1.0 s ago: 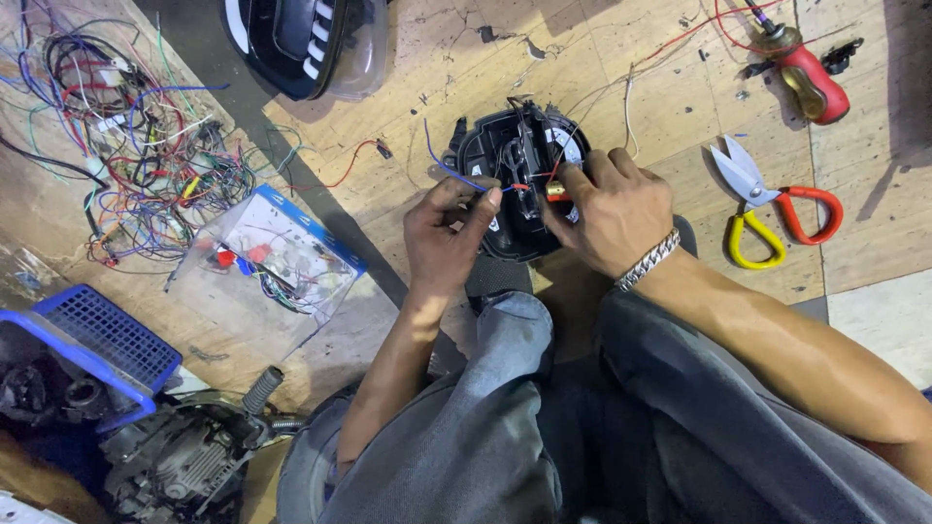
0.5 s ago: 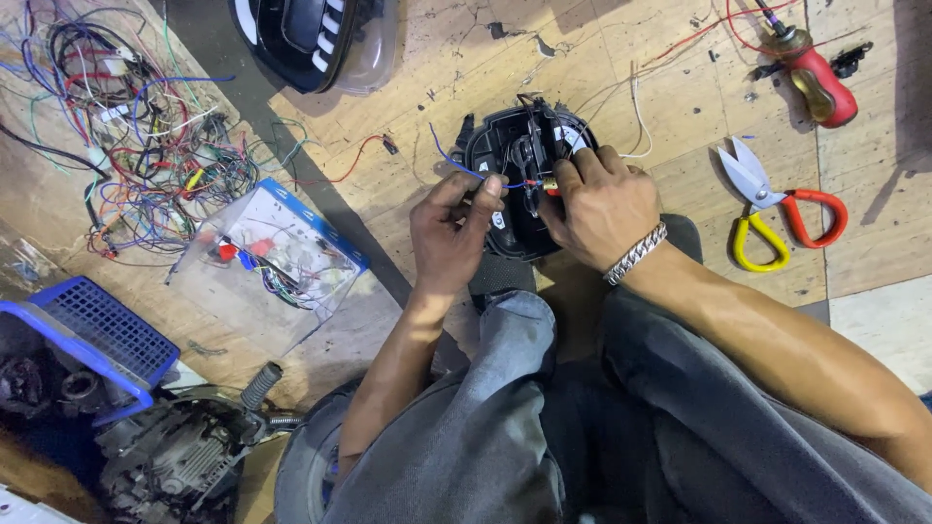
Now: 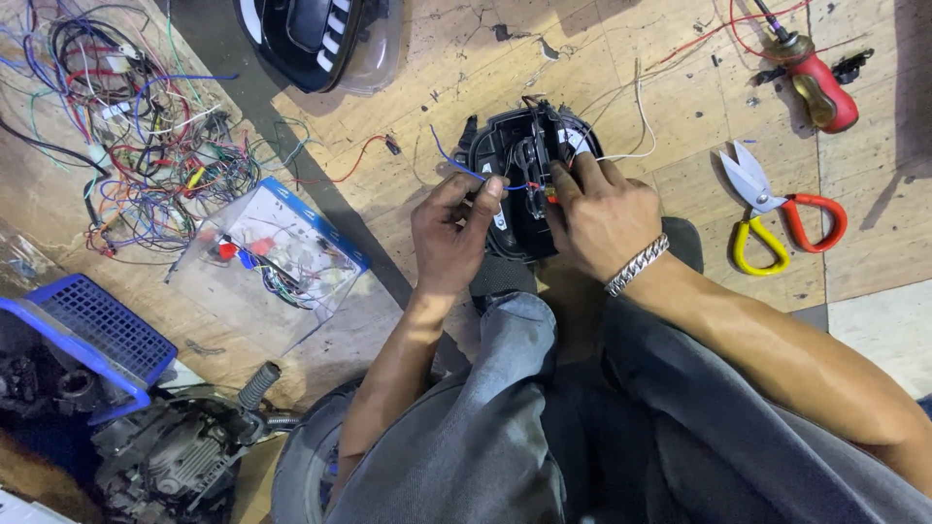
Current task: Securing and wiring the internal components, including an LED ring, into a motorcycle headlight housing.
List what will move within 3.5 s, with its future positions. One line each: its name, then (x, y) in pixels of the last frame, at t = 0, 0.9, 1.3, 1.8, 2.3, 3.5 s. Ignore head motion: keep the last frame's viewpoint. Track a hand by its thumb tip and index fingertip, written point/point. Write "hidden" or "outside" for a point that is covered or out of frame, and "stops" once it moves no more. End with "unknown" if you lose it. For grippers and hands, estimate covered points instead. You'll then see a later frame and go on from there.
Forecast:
blue wire: (469, 172) (469, 174) (468, 171) (468, 172) (540, 136) (650, 129)
red-orange lighter: (553, 194) (549, 193) (561, 198) (557, 195) (717, 153) (784, 145)
left hand: (492, 181)/(498, 186) (494, 178)/(501, 185) (493, 179)/(501, 183) (493, 178)/(500, 185) (561, 176)/(556, 161) (560, 200)/(574, 193)
right hand: (553, 206)/(556, 173) (548, 198)/(551, 167) (554, 205)/(563, 165) (555, 203)/(560, 170) (703, 161)/(723, 125) (667, 160)/(641, 150)

